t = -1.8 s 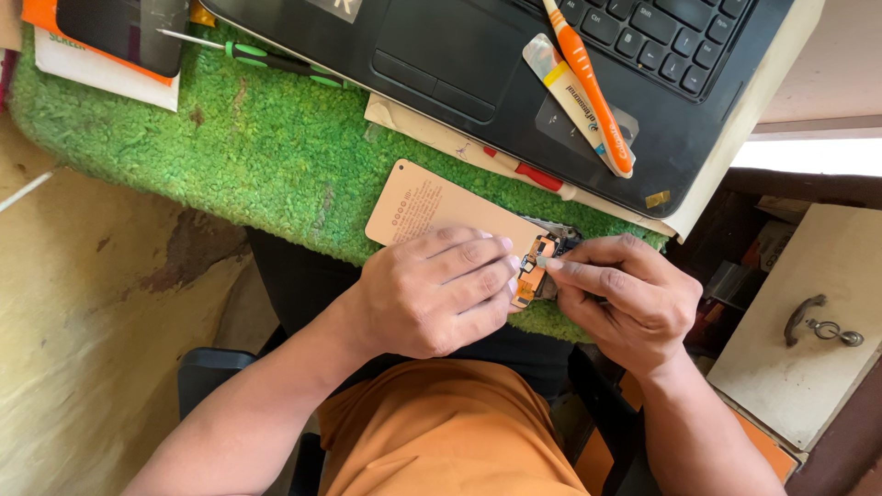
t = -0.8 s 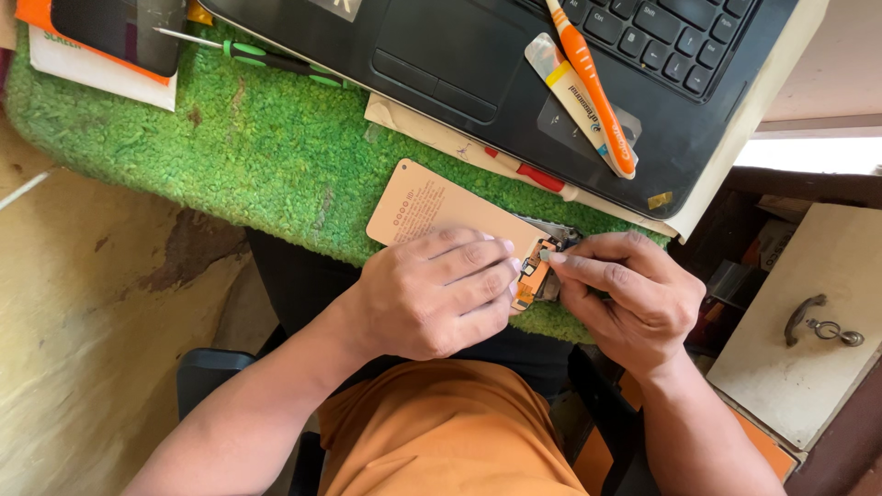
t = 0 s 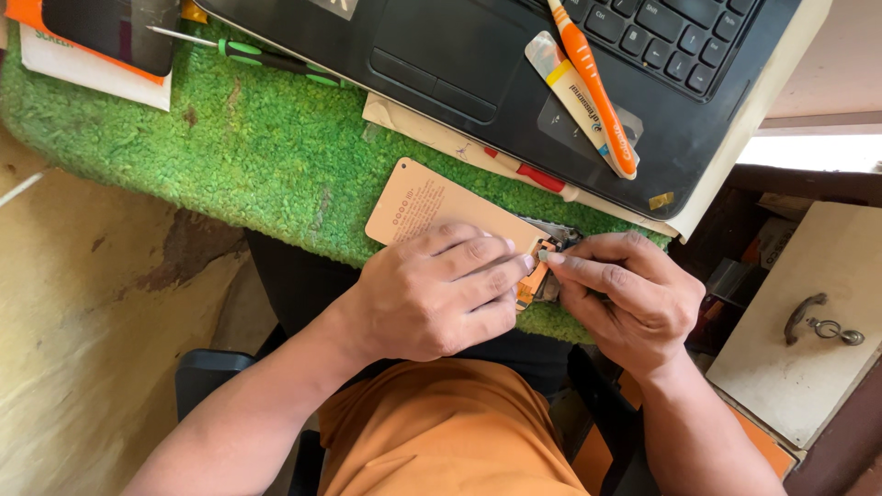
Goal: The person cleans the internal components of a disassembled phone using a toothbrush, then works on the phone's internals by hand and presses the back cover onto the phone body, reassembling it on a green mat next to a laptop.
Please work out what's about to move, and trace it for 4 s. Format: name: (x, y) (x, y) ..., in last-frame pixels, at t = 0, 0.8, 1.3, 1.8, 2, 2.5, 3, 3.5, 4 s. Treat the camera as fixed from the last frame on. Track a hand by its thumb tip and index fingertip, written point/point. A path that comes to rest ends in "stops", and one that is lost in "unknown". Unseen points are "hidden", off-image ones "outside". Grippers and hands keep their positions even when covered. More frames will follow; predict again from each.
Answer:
copper-backed phone display panel: (459, 230) (460, 230) (458, 230) (459, 229) (460, 231) (459, 230) (459, 230) (447, 228) (479, 349)
small metal blade: (544, 255) (545, 253) (544, 254) (545, 254) (545, 256) (543, 255) (548, 254) (579, 238) (585, 268)
left hand: (502, 307)/(498, 297) (503, 305)/(500, 298) (502, 307)/(499, 300) (501, 308)/(500, 297) (503, 308)/(502, 297) (501, 308)/(500, 297) (500, 307)/(502, 294) (499, 319)/(519, 294) (434, 227)/(562, 225)
right hand: (559, 260)/(559, 252) (562, 259)/(560, 252) (562, 260)/(559, 253) (562, 260)/(560, 253) (558, 261)/(558, 254) (555, 261)/(557, 252) (565, 260)/(567, 252) (592, 243)/(600, 238) (589, 272)/(601, 263)

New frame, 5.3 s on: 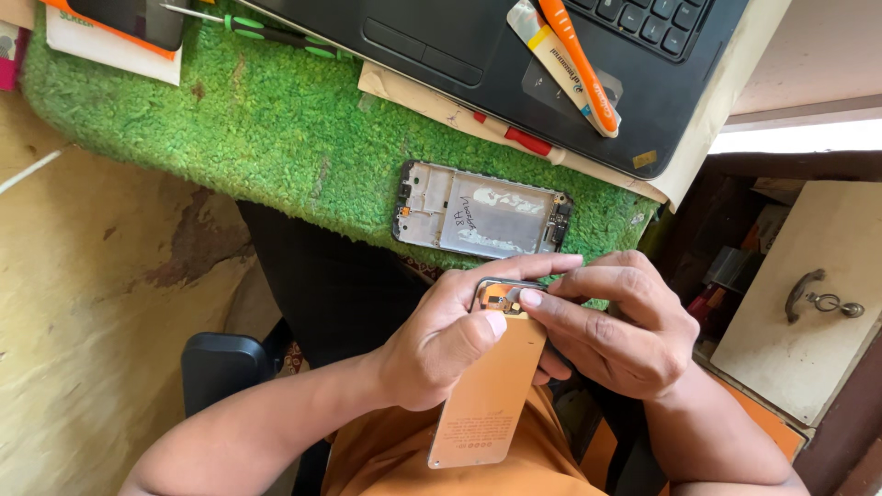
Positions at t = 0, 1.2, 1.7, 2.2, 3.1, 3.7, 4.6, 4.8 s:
small metal blade: (515, 293) (511, 303) (510, 305) (518, 295) (512, 309) (507, 315) stops
left hand: (499, 315)/(568, 262) (505, 318)/(569, 266) (505, 319)/(567, 271) (492, 308)/(551, 246) (493, 320)/(556, 246) (492, 328)/(559, 247) (497, 327)/(560, 255) (499, 327)/(558, 258)
right hand: (534, 303)/(532, 291) (545, 306)/(525, 290) (545, 307)/(527, 298) (547, 299)/(535, 286) (529, 312)/(528, 301) (527, 322)/(527, 307) (540, 315)/(523, 305) (540, 320)/(527, 309)

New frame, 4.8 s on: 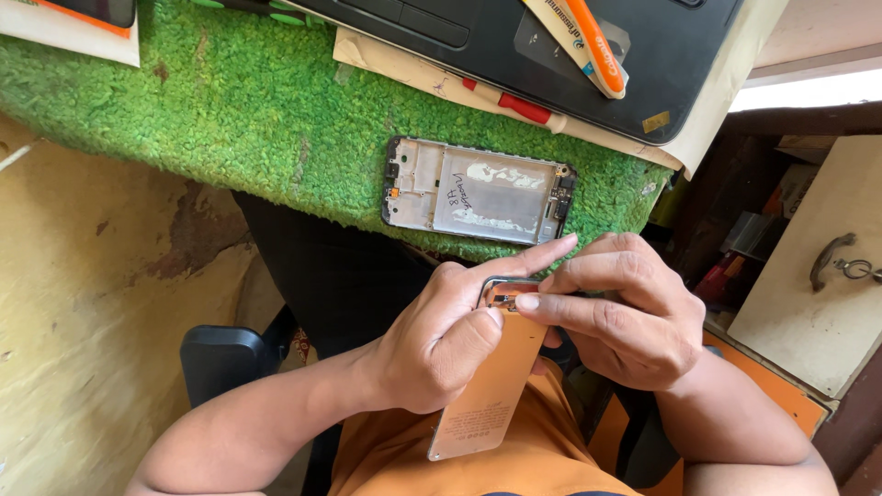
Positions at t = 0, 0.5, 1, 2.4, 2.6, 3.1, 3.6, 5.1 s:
copper-backed phone display panel: (493, 369) (495, 367) (496, 367) (496, 368) (496, 368) (496, 365) (490, 363) (452, 310)
small metal blade: (511, 303) (518, 307) (516, 315) (514, 317) (514, 316) (520, 315) (528, 303) (559, 219)
left hand: (500, 311)/(562, 235) (493, 314)/(561, 223) (488, 316)/(561, 225) (488, 320)/(559, 225) (490, 319)/(561, 223) (489, 314)/(558, 223) (492, 304)/(556, 227) (437, 242)/(513, 202)
right hand: (545, 300)/(529, 291) (530, 326)/(539, 313) (525, 342)/(533, 322) (534, 346)/(532, 328) (535, 347)/(533, 326) (529, 339)/(536, 323) (538, 313)/(550, 312) (571, 217)/(586, 205)

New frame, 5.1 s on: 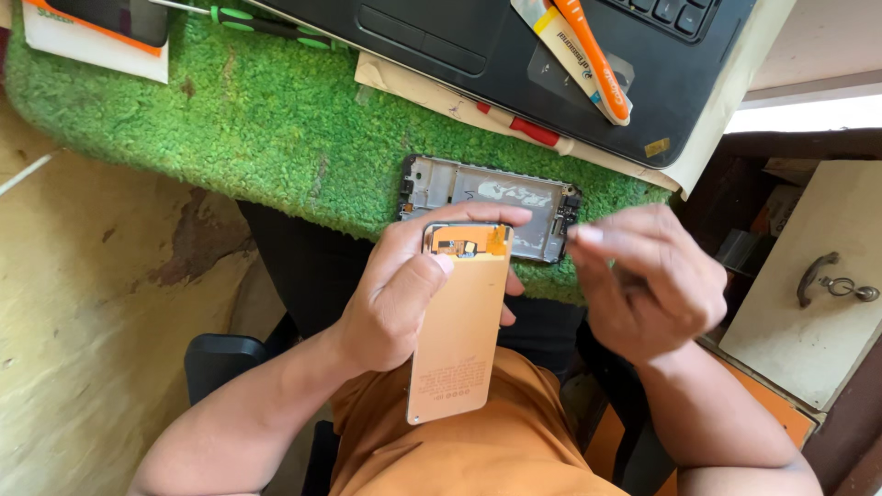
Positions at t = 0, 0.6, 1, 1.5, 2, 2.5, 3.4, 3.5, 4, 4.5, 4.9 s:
copper-backed phone display panel: (459, 321) (468, 348) (476, 352) (478, 351) (480, 354) (480, 358) (481, 358) (483, 359) (485, 360) (484, 360) (458, 323)
small metal blade: (562, 234) (515, 282) (506, 288) (509, 290) (508, 300) (512, 298) (513, 305) (513, 295) (509, 306) (507, 305) (557, 237)
left hand: (446, 255)/(518, 217) (465, 274)/(537, 248) (476, 289)/(545, 254) (477, 294)/(545, 235) (479, 299)/(548, 240) (479, 303)/(548, 240) (485, 303)/(549, 239) (485, 303)/(550, 239) (486, 307)/(554, 238) (487, 312)/(549, 240) (447, 262)/(495, 204)
right hand: (573, 232)/(588, 222) (524, 298)/(529, 289) (523, 308)/(520, 291) (525, 302)/(523, 286) (516, 315)/(519, 304) (521, 321)/(524, 303) (517, 325)/(527, 308) (518, 311)/(526, 296) (508, 341)/(519, 313) (511, 322)/(521, 305) (563, 234)/(576, 234)

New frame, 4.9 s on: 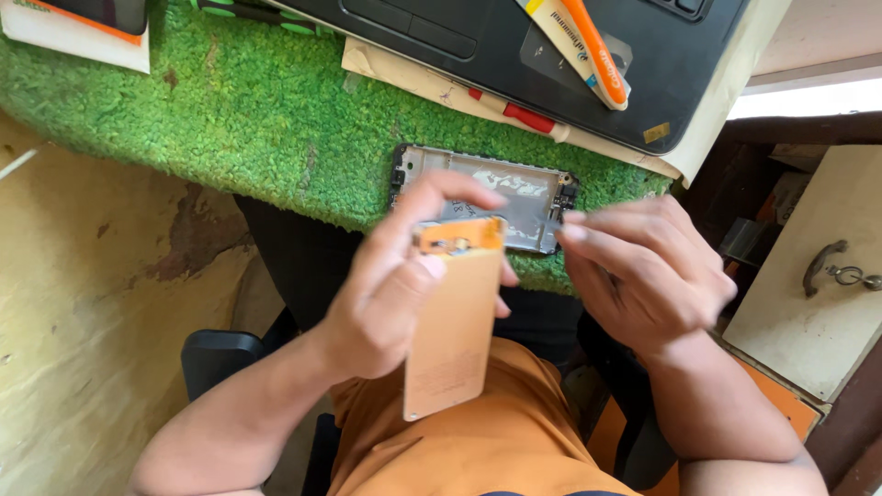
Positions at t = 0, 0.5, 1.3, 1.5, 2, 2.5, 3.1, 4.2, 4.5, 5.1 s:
copper-backed phone display panel: (453, 317) (457, 298) (485, 302) (489, 302) (493, 305) (460, 323) (453, 162) (450, 160) stops
small metal blade: (554, 227) (523, 206) (523, 206) (523, 206) (523, 206) (523, 206) hidden hidden hidden hidden
small piece of amber tape: (656, 132) (656, 132) (651, 133) (650, 135) (608, 208) hidden hidden hidden hidden hidden
left hand: (442, 255)/(491, 195) (448, 245)/(465, 213) (492, 257)/(497, 228) (499, 259)/(502, 232) (501, 266)/(527, 220) (491, 288)/(504, 251) (508, 265)/(497, 208) (506, 245)/(485, 195) (506, 248)/(489, 207) (506, 251)/(487, 214)
right hand: (562, 225)/(575, 225) (642, 154)/(644, 149) (666, 141)/(677, 135) (664, 134)/(675, 140) (635, 189)/(631, 198) (544, 299)/(563, 266) (536, 249)/(581, 220) (546, 230)/(549, 214) stops

